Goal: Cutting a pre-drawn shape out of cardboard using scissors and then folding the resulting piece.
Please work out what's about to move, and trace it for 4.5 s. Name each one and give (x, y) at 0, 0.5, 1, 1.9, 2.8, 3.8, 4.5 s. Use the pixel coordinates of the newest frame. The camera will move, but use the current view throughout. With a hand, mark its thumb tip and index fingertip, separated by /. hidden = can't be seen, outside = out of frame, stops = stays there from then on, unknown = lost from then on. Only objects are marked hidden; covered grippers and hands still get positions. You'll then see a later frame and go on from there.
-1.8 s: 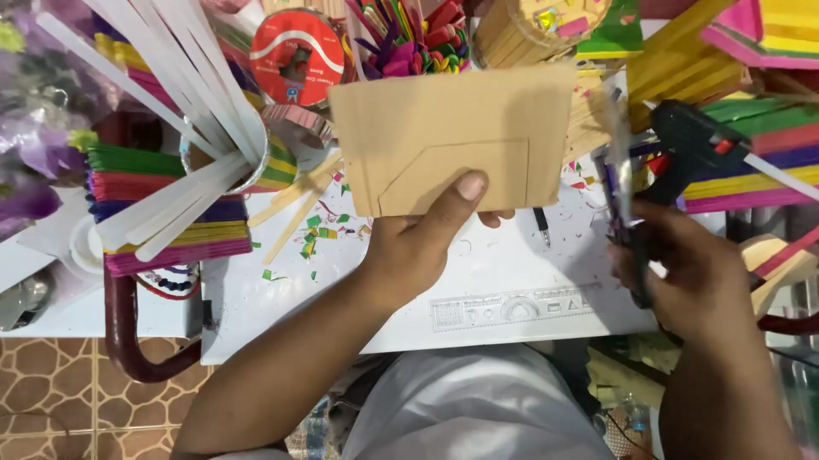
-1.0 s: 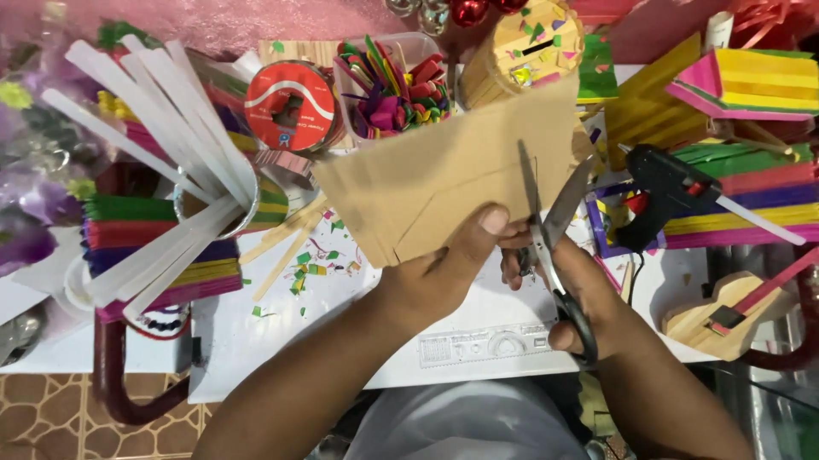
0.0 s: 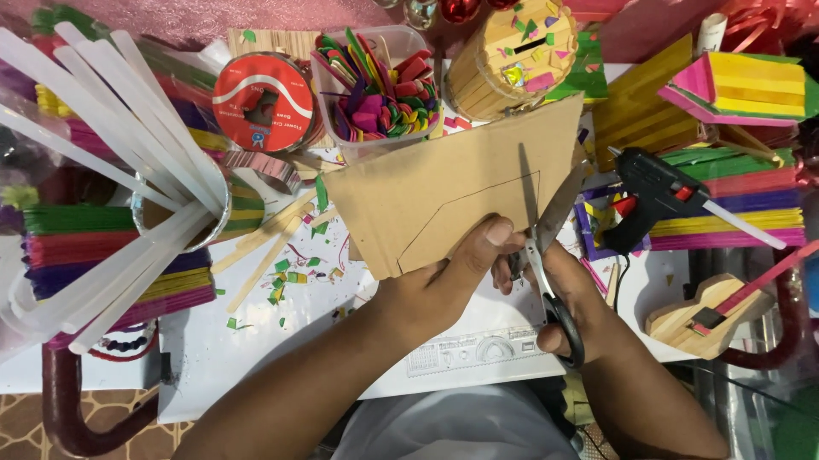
left hand: (498, 234)/(520, 244) (497, 233)/(515, 236) (499, 235)/(518, 232) (497, 231)/(512, 229) (494, 227)/(513, 228) (504, 235)/(521, 230) (508, 238)/(523, 243)
right hand: (553, 340)/(496, 252) (552, 336)/(501, 239) (550, 338)/(499, 240) (546, 331)/(499, 238) (537, 332)/(493, 253) (543, 327)/(504, 255) (540, 327)/(508, 262)

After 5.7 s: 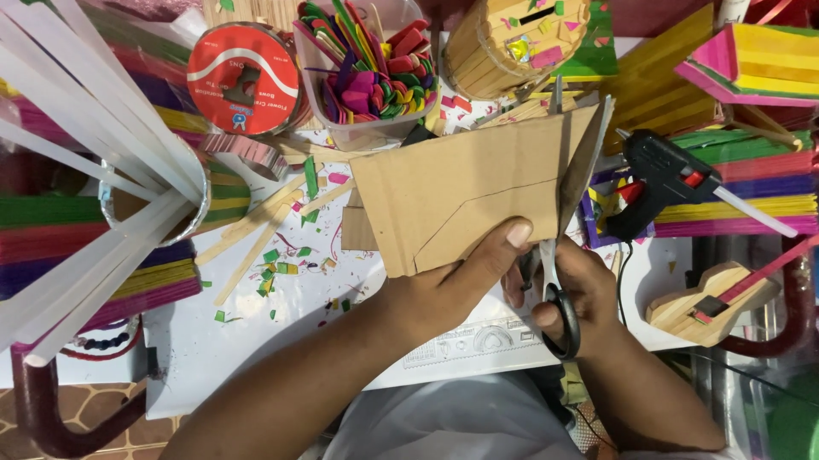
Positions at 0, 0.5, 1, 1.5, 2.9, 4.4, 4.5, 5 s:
brown cardboard piece with drawn outline: (473, 190) (476, 195) (483, 208) (487, 209) (488, 135) stops
black-handled scissors: (550, 240) (553, 239) (571, 234) (575, 230) (527, 256) (522, 254) stops
left hand: (514, 238)/(525, 206) (519, 245)/(524, 218) (524, 256)/(530, 228) (529, 260)/(533, 229) (504, 219)/(504, 228) (500, 212)/(497, 205) (498, 212)/(499, 199) (497, 211)/(500, 189)
right hand: (541, 315)/(513, 258) (539, 309)/(513, 246) (545, 309)/(525, 243) (548, 302)/(524, 247) (534, 333)/(492, 259) (533, 329)/(483, 250) (535, 332)/(483, 246) (530, 325)/(479, 246)

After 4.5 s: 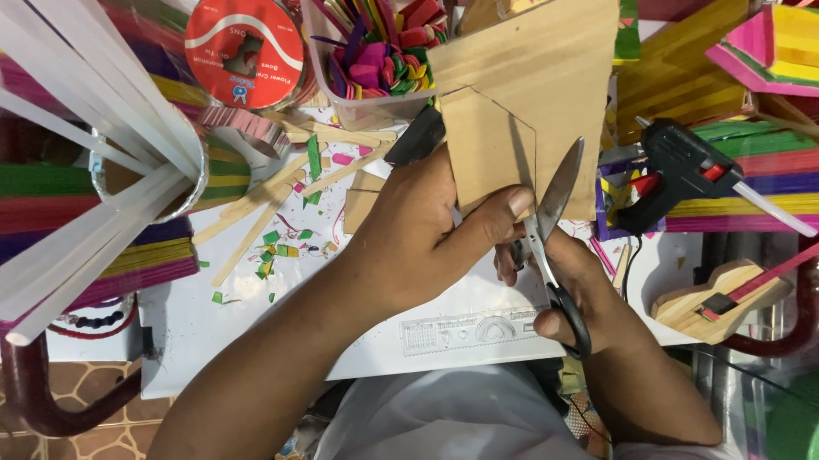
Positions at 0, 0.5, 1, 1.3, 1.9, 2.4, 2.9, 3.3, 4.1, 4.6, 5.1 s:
brown cardboard piece with drawn outline: (522, 118) (519, 115) (523, 119) (519, 118) (519, 120) (519, 123) (515, 133) (515, 134) (524, 146) (526, 149) (518, 160)
left hand: (520, 197)/(520, 183) (519, 196)/(521, 173) (518, 200)/(526, 175) (517, 195)/(522, 175) (520, 202)/(528, 178) (519, 202)/(525, 193) (512, 188)/(522, 178) (513, 189)/(511, 204) (520, 198)/(528, 194) (524, 203)/(530, 199) (510, 189)/(508, 212)
right hand: (550, 324)/(496, 234) (545, 316)/(491, 234) (548, 319)/(499, 247) (542, 317)/(500, 252) (541, 316)/(502, 252) (543, 311)/(503, 253) (549, 320)/(495, 249) (543, 320)/(497, 256) (543, 316)/(516, 286) (541, 316)/(518, 289) (547, 324)/(510, 288)

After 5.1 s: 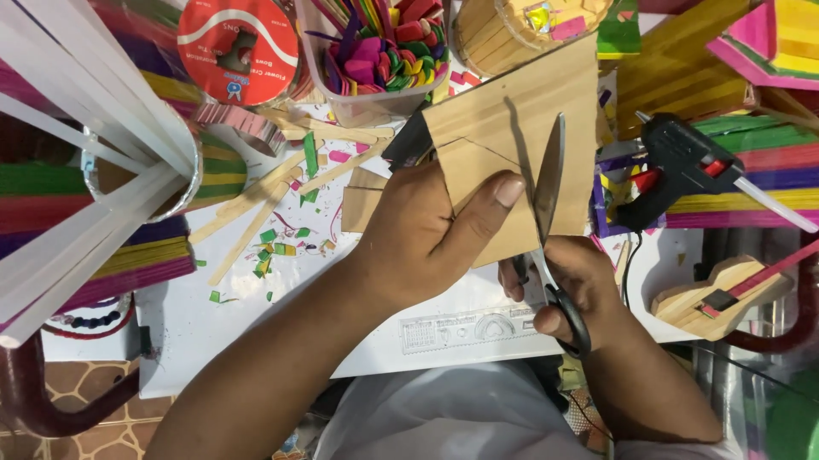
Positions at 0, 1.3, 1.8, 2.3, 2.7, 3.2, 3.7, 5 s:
brown cardboard piece with drawn outline: (516, 156) (520, 160) (518, 157) (518, 165) (520, 167) (526, 172) (528, 175) (517, 196)
left hand: (507, 186)/(506, 209) (510, 193)/(502, 211) (511, 189)/(502, 205) (505, 185)/(516, 179) (505, 189)/(512, 187) (511, 192)/(521, 173) (513, 195)/(527, 179) (493, 166)/(505, 187)
right hand: (545, 322)/(509, 286) (538, 320)/(502, 257) (537, 316)/(501, 258) (544, 321)/(504, 268) (542, 320)/(502, 252) (544, 319)/(508, 270) (543, 316)/(510, 271) (528, 310)/(511, 270)

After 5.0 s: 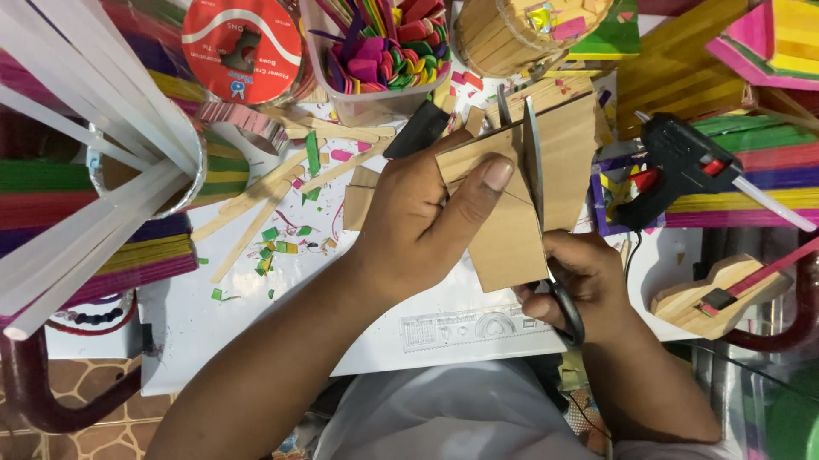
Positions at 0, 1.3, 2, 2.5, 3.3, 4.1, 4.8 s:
brown cardboard piece with drawn outline: (520, 194) (524, 237) (506, 241) (517, 250) (474, 177) (476, 192) (472, 192)
black-handled scissors: (541, 235) (560, 219) (603, 201) (633, 210) (530, 253) (523, 244) (520, 240)
left hand: (496, 164)/(508, 186) (531, 200)/(551, 192) (534, 214)/(524, 190) (510, 261)/(508, 253) (461, 173)/(445, 186) (487, 199)/(470, 204) (466, 199)/(435, 218)
right hand: (530, 308)/(513, 269) (530, 298)/(513, 233) (560, 287)/(549, 220) (551, 249)/(572, 206) (538, 322)/(492, 248) (533, 315)/(494, 252) (526, 315)/(492, 259)

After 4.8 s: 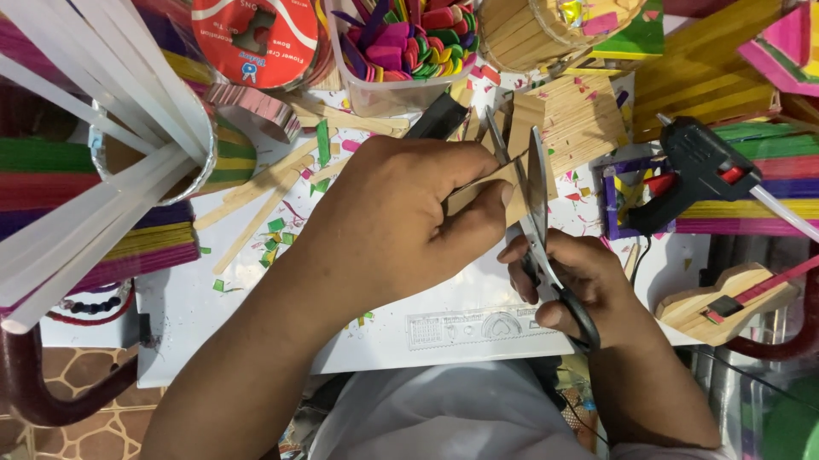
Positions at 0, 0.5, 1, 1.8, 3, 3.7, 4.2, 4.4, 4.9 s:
brown cardboard piece with drawn outline: (499, 189) (499, 188) (496, 187) (498, 199) (528, 169) (529, 191) (524, 197) (525, 198) (530, 205)
black-handled scissors: (537, 240) (535, 236) (532, 235) (535, 235) (550, 237) (550, 236) (548, 233) stops
left hand: (492, 197)/(458, 215) (491, 194)/(446, 211) (492, 192)/(447, 212) (497, 200)/(456, 223) (519, 167)/(498, 156) (529, 177)/(499, 178) (529, 176)/(497, 177) (526, 175)/(499, 172) (530, 177)/(503, 176)
right hand: (543, 318)/(506, 259) (538, 316)/(508, 263) (531, 313)/(511, 265) (528, 309)/(509, 262) (559, 318)/(507, 242) (554, 321)/(513, 259) (546, 312)/(512, 248) (544, 311)/(513, 252) (545, 310)/(524, 279)

